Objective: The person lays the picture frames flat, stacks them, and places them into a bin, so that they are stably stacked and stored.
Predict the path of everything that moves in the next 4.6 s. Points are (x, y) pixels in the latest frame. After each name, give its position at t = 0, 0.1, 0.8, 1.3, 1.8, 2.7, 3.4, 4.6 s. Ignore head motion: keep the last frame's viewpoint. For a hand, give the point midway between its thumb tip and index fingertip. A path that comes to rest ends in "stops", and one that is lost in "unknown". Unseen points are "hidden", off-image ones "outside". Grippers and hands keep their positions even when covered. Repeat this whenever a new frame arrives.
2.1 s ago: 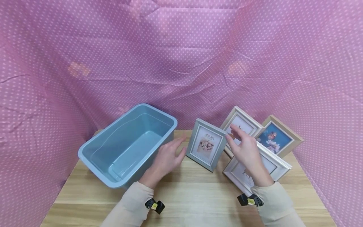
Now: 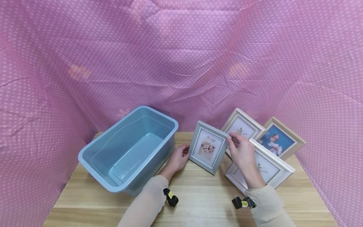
gray-green picture frame with pink flower print: (208, 148) (208, 147) (207, 148) (208, 150) (209, 153) (204, 157) stops
left hand: (188, 150) (188, 150) (185, 150) (185, 153) (185, 158) (188, 156) (186, 159) (178, 169)
right hand: (226, 135) (226, 136) (227, 135) (229, 137) (230, 138) (226, 140) (225, 141) (228, 142)

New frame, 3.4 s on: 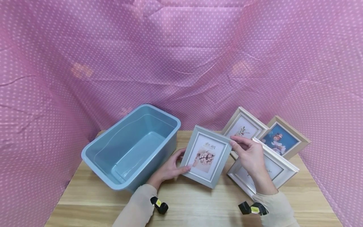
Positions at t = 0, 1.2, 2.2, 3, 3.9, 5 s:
gray-green picture frame with pink flower print: (206, 156) (207, 156) (208, 160) (206, 162) (204, 165) (200, 168)
left hand: (188, 157) (180, 168) (179, 167) (174, 161) (172, 158) (172, 155)
right hand: (228, 140) (231, 141) (234, 149) (233, 160) (232, 169) (224, 181)

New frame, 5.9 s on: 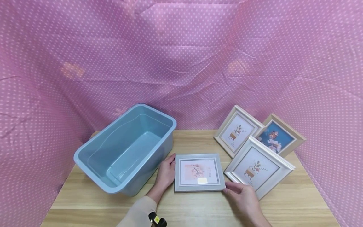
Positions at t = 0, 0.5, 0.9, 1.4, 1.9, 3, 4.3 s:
left hand: (172, 156) (173, 157) (173, 157) (177, 157) (185, 158) (205, 162) (218, 164)
right hand: (221, 186) (221, 186) (222, 184) (230, 178) (242, 171) (279, 172) (291, 165)

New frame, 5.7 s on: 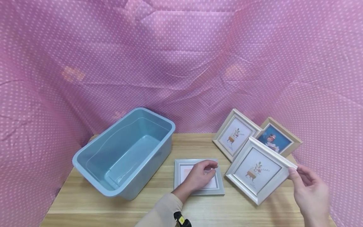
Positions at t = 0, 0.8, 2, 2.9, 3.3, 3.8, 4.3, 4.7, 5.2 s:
white picture frame with deer print: (258, 171) (257, 167) (237, 170) (231, 169) (231, 168) (230, 171) (229, 170) (225, 170) (220, 169)
left hand: (214, 167) (216, 167) (215, 165) (207, 168) (203, 175) (200, 184) (198, 185) (194, 183) (187, 178)
right hand: (290, 166) (291, 157) (265, 154) (259, 152) (260, 152) (258, 153) (256, 153) (252, 153) (250, 155)

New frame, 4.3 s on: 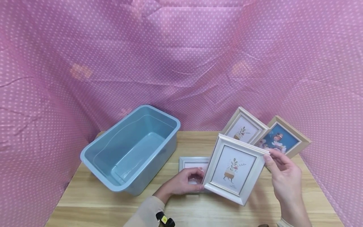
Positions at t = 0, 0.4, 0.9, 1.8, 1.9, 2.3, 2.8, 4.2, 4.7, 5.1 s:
white picture frame with deer print: (234, 169) (230, 168) (225, 167) (217, 166) (216, 166) (215, 167) (212, 167) (206, 169) (204, 170) (203, 170)
left hand: (203, 183) (199, 180) (191, 175) (181, 167) (180, 165) (178, 162) (178, 158) stops
right hand: (262, 152) (258, 152) (256, 154) (250, 167) (250, 169) (247, 172) (244, 176) (232, 184) (228, 186) (225, 186)

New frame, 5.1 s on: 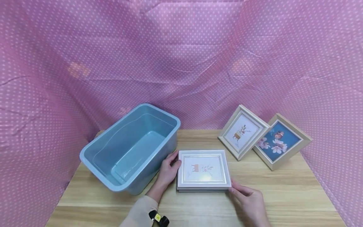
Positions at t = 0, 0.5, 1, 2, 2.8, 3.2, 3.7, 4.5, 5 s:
left hand: (176, 154) (177, 155) (177, 156) (179, 153) (188, 153) (193, 152) (197, 152) (200, 152) (200, 152)
right hand: (226, 184) (225, 185) (226, 187) (235, 171) (246, 158) (257, 151) (267, 143) (266, 129) (265, 127)

